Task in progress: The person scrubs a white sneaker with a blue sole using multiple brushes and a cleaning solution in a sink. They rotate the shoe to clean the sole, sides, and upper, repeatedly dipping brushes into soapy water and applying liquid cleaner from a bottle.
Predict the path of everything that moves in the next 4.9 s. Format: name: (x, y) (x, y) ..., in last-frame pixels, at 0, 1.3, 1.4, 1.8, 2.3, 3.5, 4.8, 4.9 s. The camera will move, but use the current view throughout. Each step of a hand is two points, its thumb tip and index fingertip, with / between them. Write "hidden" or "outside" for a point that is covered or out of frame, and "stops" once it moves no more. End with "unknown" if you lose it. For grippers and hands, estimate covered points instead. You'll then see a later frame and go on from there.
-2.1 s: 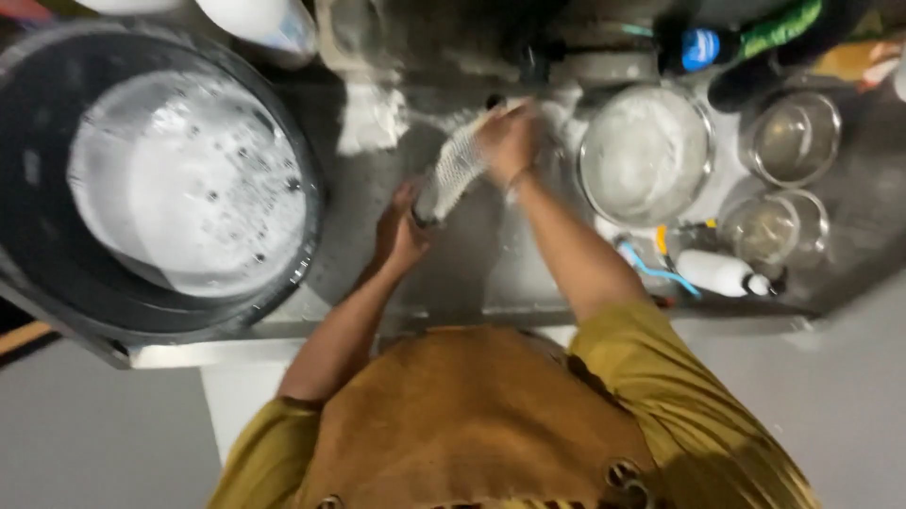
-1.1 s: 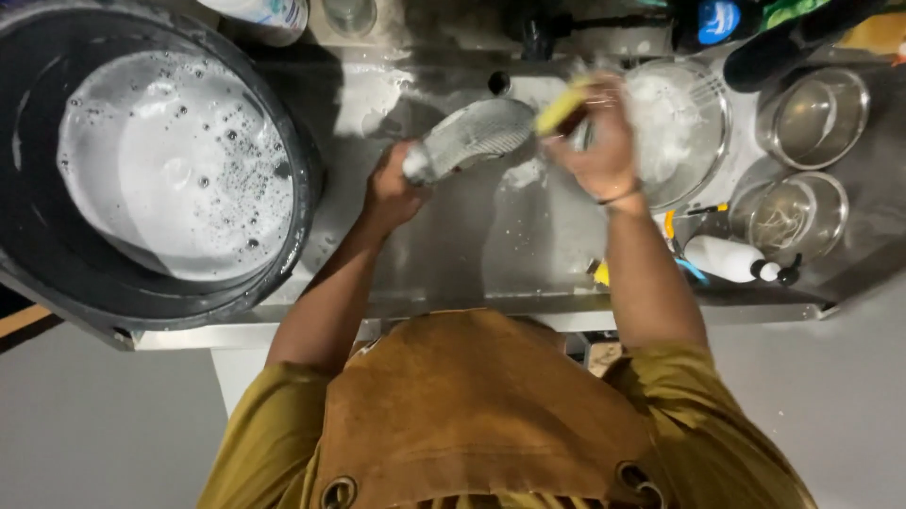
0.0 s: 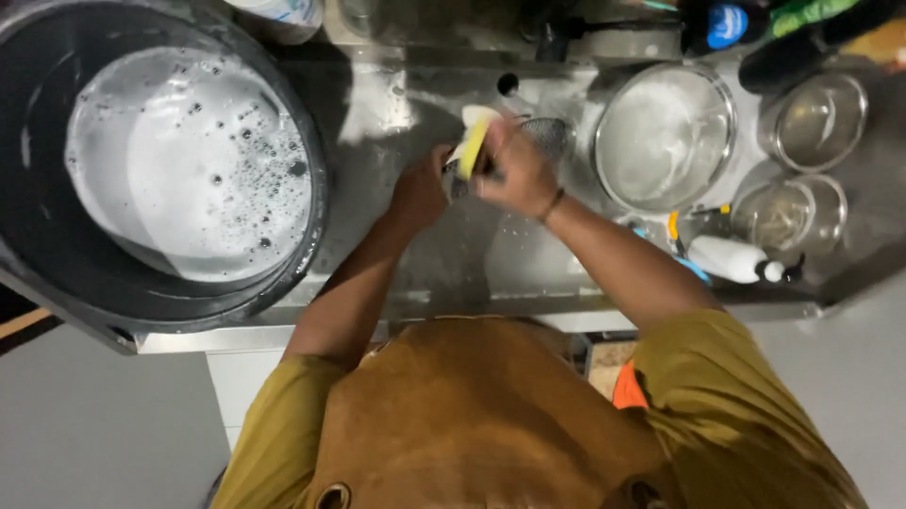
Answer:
white sneaker with blue sole: (503, 147) (478, 151) (467, 159) (447, 166) (442, 180) (426, 170) (427, 174) (426, 159)
dark block brush with yellow bristles: (476, 147) (499, 185) (516, 111) (478, 190) (487, 253) (422, 204) (504, 160) (481, 162)
left hand: (438, 175)/(451, 139) (417, 159)/(415, 141) (418, 173)/(429, 148) (414, 162)/(422, 153) (398, 178)/(400, 166) (419, 214)/(381, 183) (457, 198)/(459, 167) (458, 195)/(463, 164)
right hand: (452, 204)/(451, 154) (502, 215)/(479, 173) (493, 161)/(510, 113) (492, 214)/(473, 167) (498, 269)/(480, 223) (473, 165)/(469, 165) (497, 161)/(517, 144) (480, 181)/(496, 156)

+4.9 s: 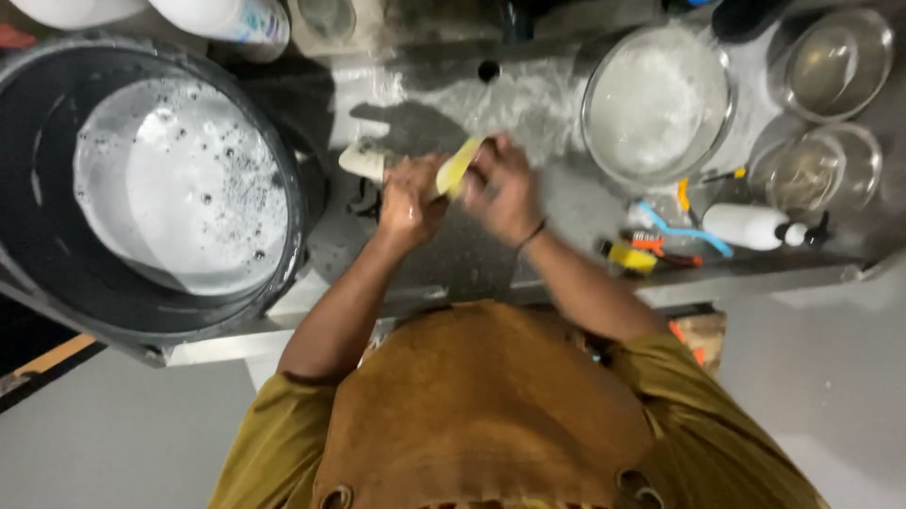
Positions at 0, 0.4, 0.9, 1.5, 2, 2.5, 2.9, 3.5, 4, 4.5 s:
white sneaker with blue sole: (408, 170) (453, 144) (435, 169) (444, 179) (431, 155) (432, 154) (434, 183) (444, 173) (457, 154) (450, 161)
dark block brush with yellow bristles: (462, 165) (613, 127) (459, 159) (489, 163) (617, 107) (503, 170) (576, 227) stops
orange and black handled brush: (664, 250) (664, 250) (664, 250) (664, 250) (664, 250) (664, 250) (664, 250) (651, 257) (697, 182) (526, 153)
left hand: (444, 201)/(444, 170) (443, 194)/(440, 162) (412, 215)/(411, 182) (391, 233)/(386, 203) (490, 173)/(479, 103) (457, 198)/(464, 161) (398, 190)/(346, 188) (424, 205)/(390, 159) (436, 183)/(415, 140) (441, 205)/(428, 153)
right hand: (461, 183)/(473, 158) (598, 112)/(625, 102) (474, 145)/(478, 142) (464, 179)/(475, 159) (608, 109)/(612, 111) (500, 180)/(502, 169) (668, 229)/(679, 208) (668, 271)/(667, 270) (699, 195)/(684, 179) (536, 155)/(544, 149)

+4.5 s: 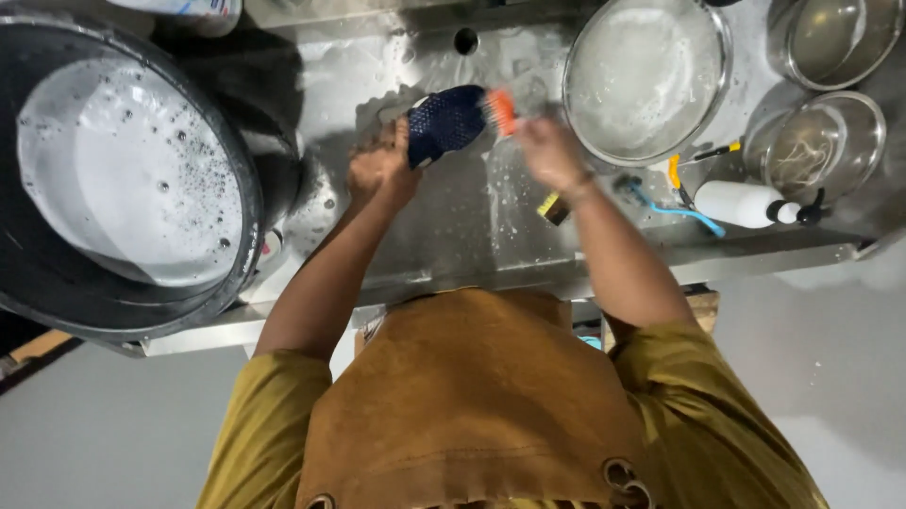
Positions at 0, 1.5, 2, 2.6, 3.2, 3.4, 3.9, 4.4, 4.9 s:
white sneaker with blue sole: (429, 130) (434, 147) (437, 149) (453, 136) (452, 139) (467, 135) (465, 134) (427, 136) (407, 161)
orange and black handled brush: (510, 119) (493, 109) (480, 177) (607, 69) (467, 108) (481, 125) (464, 181) (572, 75) (517, 118)
left hand: (421, 178)/(404, 123) (425, 164)/(399, 141) (413, 165)/(414, 137) (438, 179)/(421, 111) (435, 181)/(432, 133) (426, 174)/(433, 127) (441, 161)/(427, 113) (383, 105)/(426, 68) (404, 202)/(398, 143)
right hand: (522, 120)/(531, 113) (500, 128)/(511, 115) (481, 163)/(496, 179) (612, 66)/(616, 71) (487, 130)/(489, 99) (482, 153)/(481, 148) (468, 181)/(462, 150) (578, 106)/(606, 71) (541, 125)/(558, 92)

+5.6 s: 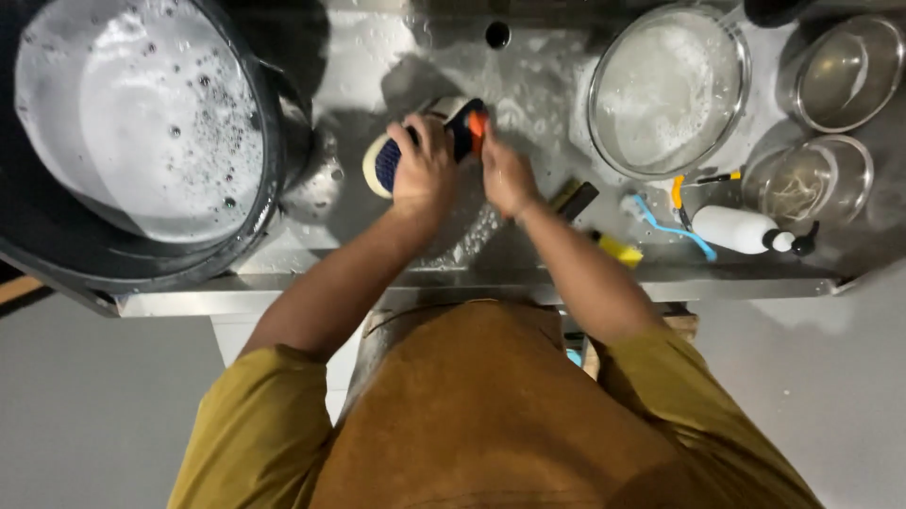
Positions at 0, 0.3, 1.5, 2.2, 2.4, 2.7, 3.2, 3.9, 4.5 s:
white sneaker with blue sole: (425, 147) (425, 145) (416, 143) (423, 148) (425, 145) (419, 138) (384, 153) (388, 155) (420, 142)
orange and black handled brush: (478, 133) (476, 118) (625, 72) (474, 130) (479, 90) (478, 95) (592, 56) (501, 124) (461, 130)
left hand: (447, 147)/(435, 114) (441, 141)/(430, 111) (423, 175)/(441, 134) (454, 152)/(450, 128) (444, 155)/(441, 127) (436, 155)/(441, 129) (399, 194)/(411, 142) (393, 186)/(403, 156) (427, 162)/(436, 133)
right hand: (483, 147)/(480, 109) (478, 127)/(472, 136) (593, 97)/(607, 77) (485, 130)/(481, 94) (488, 101)/(488, 64) (493, 102)/(499, 76) (595, 73)/(589, 65) (520, 128)/(528, 140) (488, 120)/(483, 115)

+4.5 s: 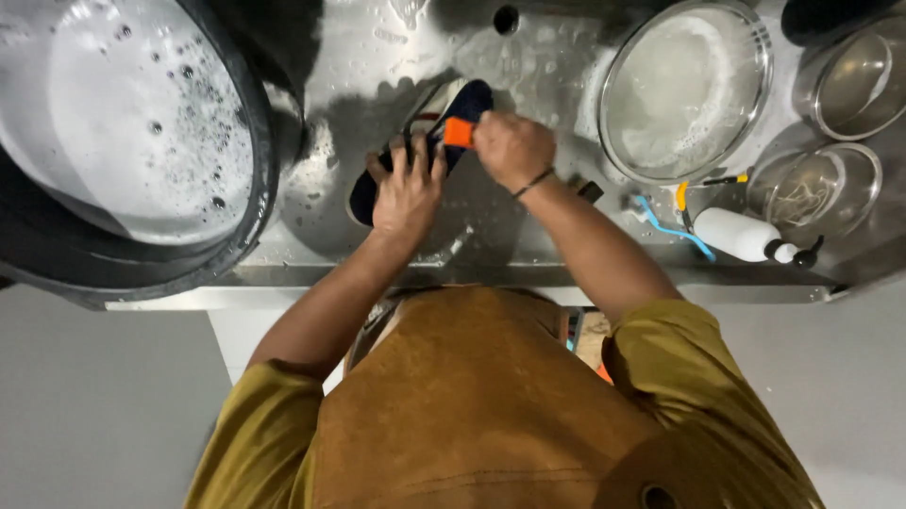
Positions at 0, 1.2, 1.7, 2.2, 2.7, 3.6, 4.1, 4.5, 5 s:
white sneaker with blue sole: (422, 150) (386, 156) (460, 130) (499, 271) (417, 146) (457, 117) (461, 128) (431, 142) (437, 133)
orange and black handled brush: (464, 134) (479, 73) (565, 39) (588, 136) (686, 101) (456, 132) (469, 143) (667, 93) (456, 121)
left hand: (429, 170)/(439, 141) (399, 193)/(403, 160) (459, 200)/(459, 175) (477, 274)/(449, 65) (386, 95)/(360, 64) (397, 97)/(406, 112) (407, 99)/(414, 113) (367, 99)/(375, 94) (386, 97)/(399, 89)
right hand: (493, 126)/(488, 120) (500, 101)/(504, 97) (469, 143)/(536, 22) (496, 258)/(515, 107) (690, 94)/(714, 72) (465, 158)/(472, 129) (473, 171)/(466, 142) (643, 111)/(630, 107) (455, 159)/(459, 175)

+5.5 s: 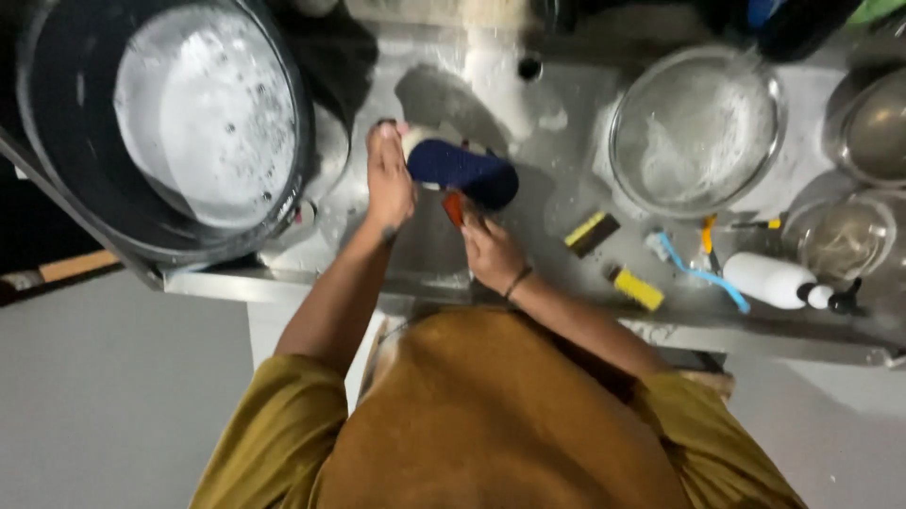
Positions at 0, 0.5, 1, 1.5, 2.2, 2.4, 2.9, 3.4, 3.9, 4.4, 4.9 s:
white sneaker with blue sole: (456, 167) (453, 146) (387, 176) (404, 168) (476, 159) (495, 149) (517, 179) (504, 182) (492, 176) stops
orange and black handled brush: (457, 211) (519, 201) (587, 216) (503, 222) (558, 251) stops
thin black tool with yellow cap: (757, 225) (757, 225) (757, 225) (757, 225) (757, 225) (757, 225) (755, 230) (768, 200) (578, 191) (516, 207) (536, 188)
left hand: (377, 122)/(385, 105) (381, 109)/(409, 120) (284, 246)/(232, 145) (334, 234)/(185, 147) (427, 127)/(424, 134) (440, 124)/(440, 120) (498, 213)/(497, 148) (470, 220)/(484, 162) (461, 208)/(476, 156) (465, 198)/(478, 147) (452, 200)/(473, 149)
right hand: (459, 209)/(454, 180) (526, 232)/(525, 241) (597, 223)/(625, 186) (521, 229)/(514, 203) (663, 89)/(657, 65) (597, 128)/(587, 121) (707, 219)/(756, 214) (755, 192)/(764, 184) (565, 162)/(564, 166) (494, 191)/(489, 195) (506, 185)/(503, 192)

